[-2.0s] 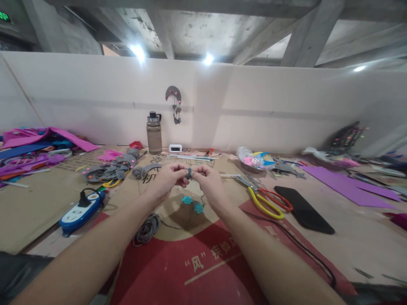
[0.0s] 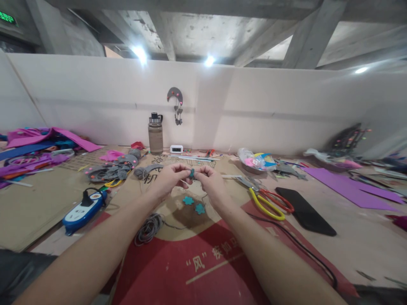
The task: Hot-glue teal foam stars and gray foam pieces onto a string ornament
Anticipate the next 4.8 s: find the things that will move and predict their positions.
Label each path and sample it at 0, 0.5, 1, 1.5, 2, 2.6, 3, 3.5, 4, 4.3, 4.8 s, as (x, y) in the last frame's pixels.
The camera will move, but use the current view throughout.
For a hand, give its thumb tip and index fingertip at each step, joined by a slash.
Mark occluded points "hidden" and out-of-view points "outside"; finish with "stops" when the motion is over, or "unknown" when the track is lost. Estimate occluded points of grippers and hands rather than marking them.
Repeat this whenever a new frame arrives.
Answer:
teal and gray foam star on string: (192, 174) (191, 174) (191, 173) (193, 172) (191, 176) (190, 171) (193, 170) (191, 174) (189, 171) (188, 170) (177, 159)
left hand: (193, 172)/(192, 171) (192, 172)/(191, 172) (191, 171)/(191, 171) (192, 174)/(190, 172) (190, 171)/(189, 176) (190, 169)/(186, 172) (190, 169)/(190, 170) (191, 172)/(189, 176) (189, 169)/(182, 170) (191, 171)/(186, 169) (181, 162)/(176, 163)
right hand: (194, 173)/(198, 175) (194, 173)/(197, 176) (193, 172)/(195, 171) (195, 168)/(198, 173) (195, 173)/(194, 175) (195, 172)/(193, 167) (196, 168)/(197, 173) (195, 172)/(194, 170) (196, 171)/(195, 175) (193, 172)/(192, 177) (207, 183)/(211, 185)

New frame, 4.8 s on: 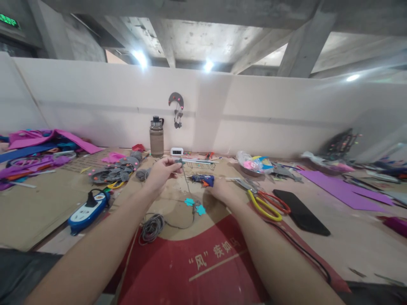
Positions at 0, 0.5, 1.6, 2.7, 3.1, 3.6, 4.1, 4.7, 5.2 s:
teal and gray foam star on string: (180, 161) (174, 161) (173, 159) (171, 158) (177, 160) (187, 170) (191, 171) (192, 172) (194, 173)
blue hot glue gun: (205, 180) hidden (201, 163) (201, 162) (202, 179) (196, 179) stops
left hand: (183, 164)/(178, 165) (176, 161)/(172, 161) (175, 161)/(169, 162) (172, 159)/(167, 159) (179, 163)/(174, 163) (189, 170)/(184, 168) (191, 171)/(185, 170) (195, 174)/(190, 173) (197, 177)/(194, 172)

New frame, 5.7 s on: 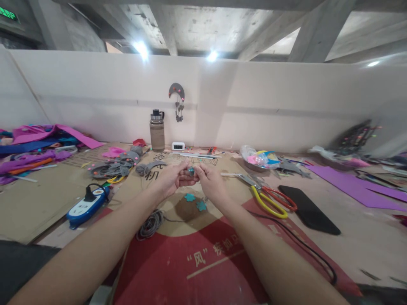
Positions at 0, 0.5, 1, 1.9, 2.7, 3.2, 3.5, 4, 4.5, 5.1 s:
left hand: (189, 161)/(193, 168) (193, 170)/(192, 174) (192, 169)/(188, 169) (194, 167)/(186, 167) (197, 172)/(192, 170) (200, 172)/(200, 172) (198, 173)/(199, 174) (196, 169)/(196, 169) (196, 170)/(193, 170) (193, 167)/(191, 168)
right hand: (195, 166)/(196, 177) (194, 168)/(194, 178) (197, 165)/(199, 177) (198, 162)/(199, 178) (200, 163)/(199, 176) (199, 164)/(195, 176) (197, 165)/(196, 178) (198, 166)/(197, 174) (198, 167)/(197, 172) (198, 165)/(198, 169)

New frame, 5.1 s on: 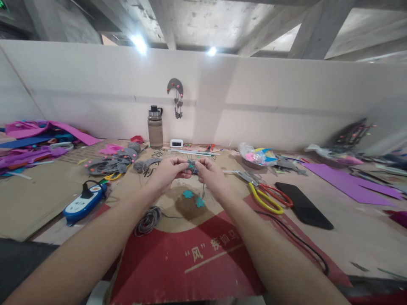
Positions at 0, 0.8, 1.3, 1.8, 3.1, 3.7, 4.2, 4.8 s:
teal and gray foam star on string: (191, 166) (190, 169) (190, 167) (192, 166) (188, 166) (187, 166) (184, 162) (174, 152)
left hand: (192, 164)/(189, 165) (191, 166)/(190, 168) (190, 163)/(188, 165) (193, 164)/(192, 166) (187, 165)/(187, 166) (185, 165)/(185, 165) (184, 160)/(182, 165) (173, 150)/(171, 153)
right hand: (196, 163)/(197, 166) (195, 166)/(193, 168) (194, 165)/(195, 171) (195, 164)/(195, 166) (194, 167)/(190, 166) (192, 170)/(188, 169) (188, 170)/(183, 170) (209, 180)/(207, 176)

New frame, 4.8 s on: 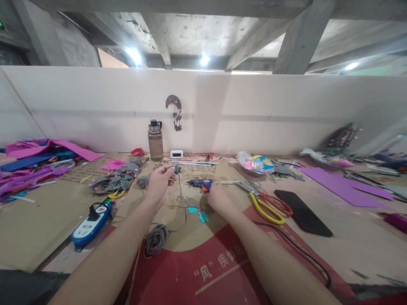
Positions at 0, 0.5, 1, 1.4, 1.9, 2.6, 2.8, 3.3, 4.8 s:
teal and gray foam star on string: (177, 169) (174, 170) (173, 169) (173, 169) (175, 170) (174, 170) (174, 170) (175, 169) (190, 177)
blue hot glue gun: (203, 184) (207, 175) (207, 164) (198, 171) (197, 172) (197, 172) (198, 172) (207, 175) hidden
left hand: (177, 168)/(175, 169) (175, 167)/(172, 170) (172, 168)/(170, 170) (172, 167)/(170, 169) (173, 168)/(172, 170) (174, 168)/(171, 169) (173, 167)/(171, 170) (174, 168)/(172, 169) (191, 176)/(190, 176)
right hand: (212, 193)/(210, 189) (210, 184)/(210, 178) (202, 179)/(200, 174) (196, 183)/(193, 181) (196, 185)/(194, 184) (197, 185)/(195, 183) (196, 185)/(195, 183) (204, 183)/(207, 184) (193, 178)/(195, 181)

